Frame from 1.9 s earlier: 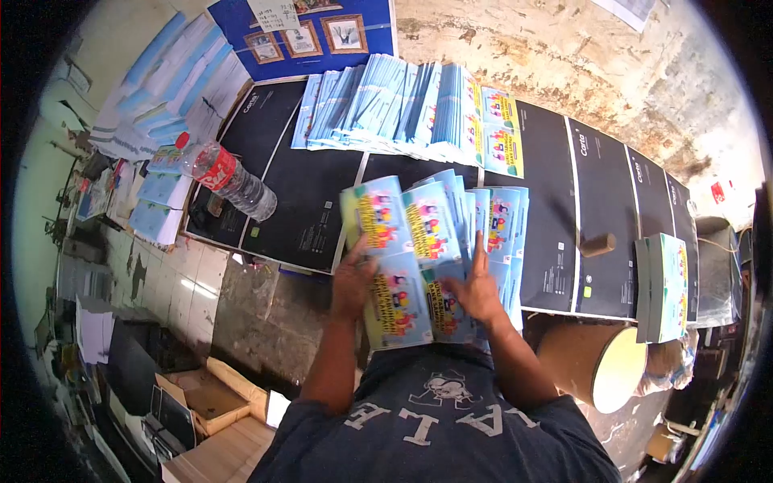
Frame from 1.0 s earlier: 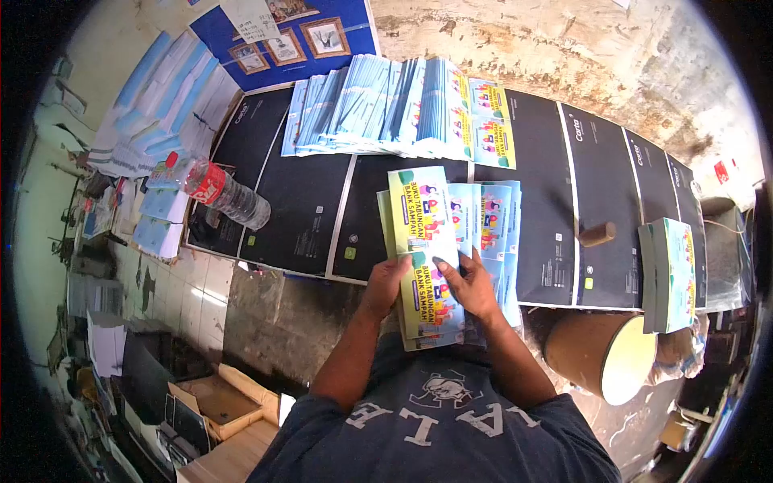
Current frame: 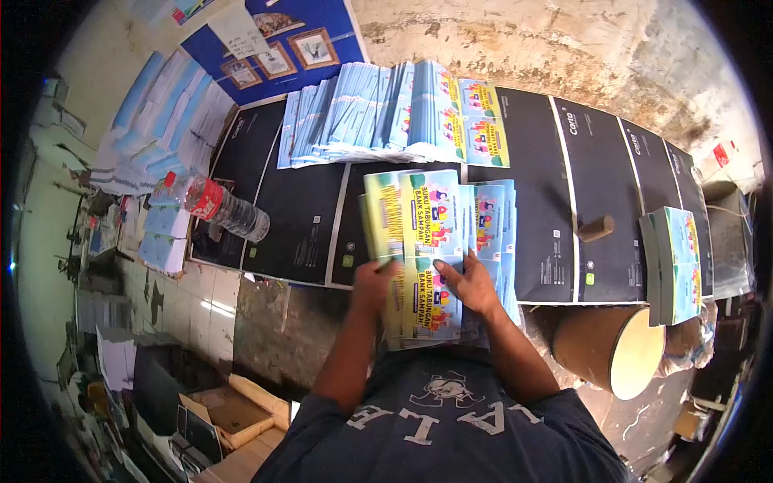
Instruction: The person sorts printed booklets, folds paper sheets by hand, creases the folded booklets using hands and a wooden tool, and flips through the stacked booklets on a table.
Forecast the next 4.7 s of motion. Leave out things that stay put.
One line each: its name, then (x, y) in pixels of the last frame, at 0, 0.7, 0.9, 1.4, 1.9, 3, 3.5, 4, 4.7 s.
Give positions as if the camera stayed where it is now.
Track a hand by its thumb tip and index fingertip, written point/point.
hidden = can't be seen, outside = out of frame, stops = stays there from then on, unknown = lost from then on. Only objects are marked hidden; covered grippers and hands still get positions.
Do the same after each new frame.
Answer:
left hand: (393, 266)/(389, 266) (395, 264)/(382, 233) (379, 260)/(359, 231) (392, 264)/(365, 230) (344, 259)/(326, 231) (405, 256)/(392, 225) (411, 261)/(417, 261) (371, 254)/(378, 257) (409, 254)/(426, 255)
right hand: (440, 263)/(445, 262) (441, 264)/(450, 265) (444, 265)/(446, 250) (442, 284)/(450, 246) (446, 266)/(454, 257) stops

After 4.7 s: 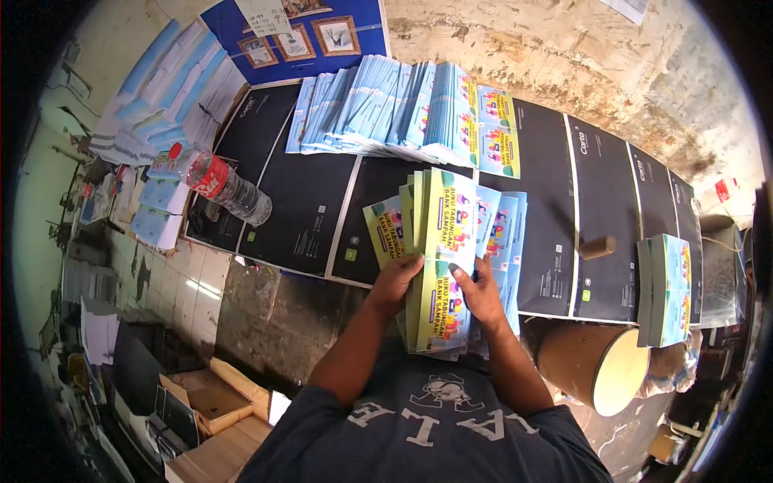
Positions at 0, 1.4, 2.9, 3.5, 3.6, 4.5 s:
left hand: (419, 254)/(434, 256) (413, 253)/(423, 257) (372, 248)/(376, 250) (432, 261)/(419, 226) (427, 259)/(416, 227) (344, 235)/(361, 235)

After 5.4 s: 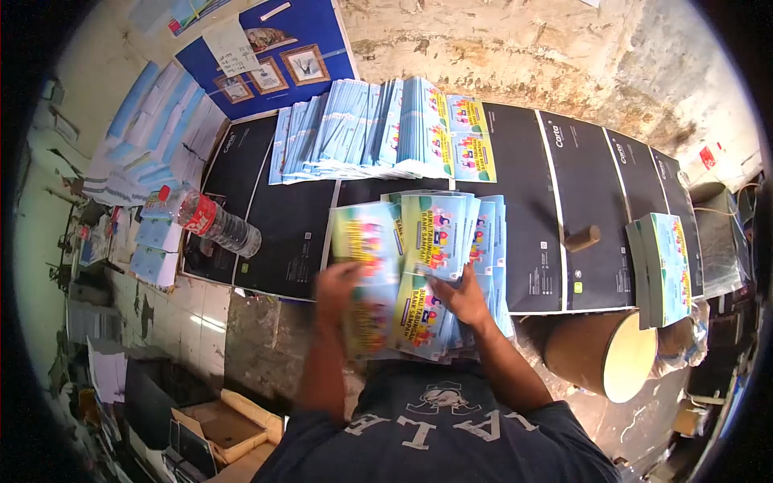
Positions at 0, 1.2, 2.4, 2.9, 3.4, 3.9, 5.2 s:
stack of folded blue and yellow booklets: (425, 273) (390, 277) (372, 289) (416, 265) (461, 256) (465, 260) (458, 267)
left hand: (367, 270)/(362, 265) (381, 265)/(364, 246) (372, 315)/(382, 316) (447, 331)/(442, 310) (446, 275)/(459, 225) (445, 289)/(455, 234) (459, 277)/(451, 266)
right hand: (432, 281)/(442, 263) (361, 237)/(353, 207) (372, 312)/(407, 261) (441, 294)/(457, 249) (495, 276)/(494, 223) (499, 286)/(495, 234) (499, 284)/(504, 256)

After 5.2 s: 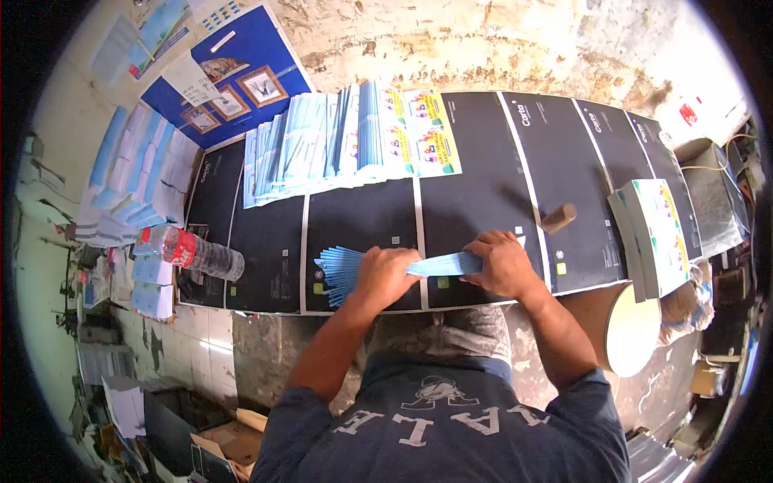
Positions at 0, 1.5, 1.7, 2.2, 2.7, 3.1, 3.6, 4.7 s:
stack of folded blue and yellow booklets: (423, 267) (431, 254) (440, 255) (440, 257) (433, 266) (443, 270) (441, 265) (436, 259)
left hand: (425, 277)/(416, 267) (370, 300)/(351, 231) (382, 269)/(380, 243) (384, 292)/(369, 250) (379, 293)/(368, 265) (385, 301)/(373, 264) (375, 283)/(369, 273) (382, 286)/(373, 267)
right hand: (467, 278)/(469, 249) (462, 275)/(459, 233) (467, 277)/(461, 238) (486, 288)/(514, 232) (492, 275)/(495, 247) (376, 299)/(375, 248) (424, 288)/(413, 255) (492, 277)/(517, 243)

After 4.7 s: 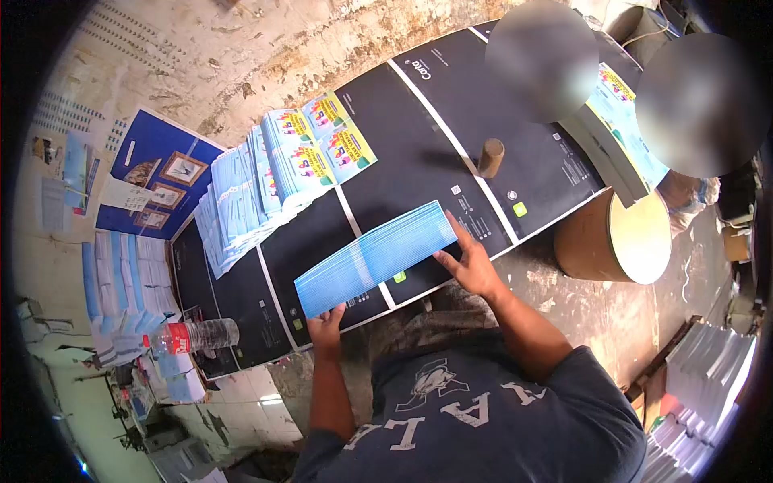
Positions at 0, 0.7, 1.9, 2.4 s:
stack of folded blue and yellow booklets: (374, 260) (364, 257) (331, 274) (335, 275)
left hand: (341, 303)/(327, 289) (320, 276)/(301, 266) (305, 249)/(292, 245) (299, 243)/(286, 242)
right hand: (436, 255)/(448, 209) (426, 265)/(441, 248) (317, 305)/(289, 271) (347, 316)/(325, 281)

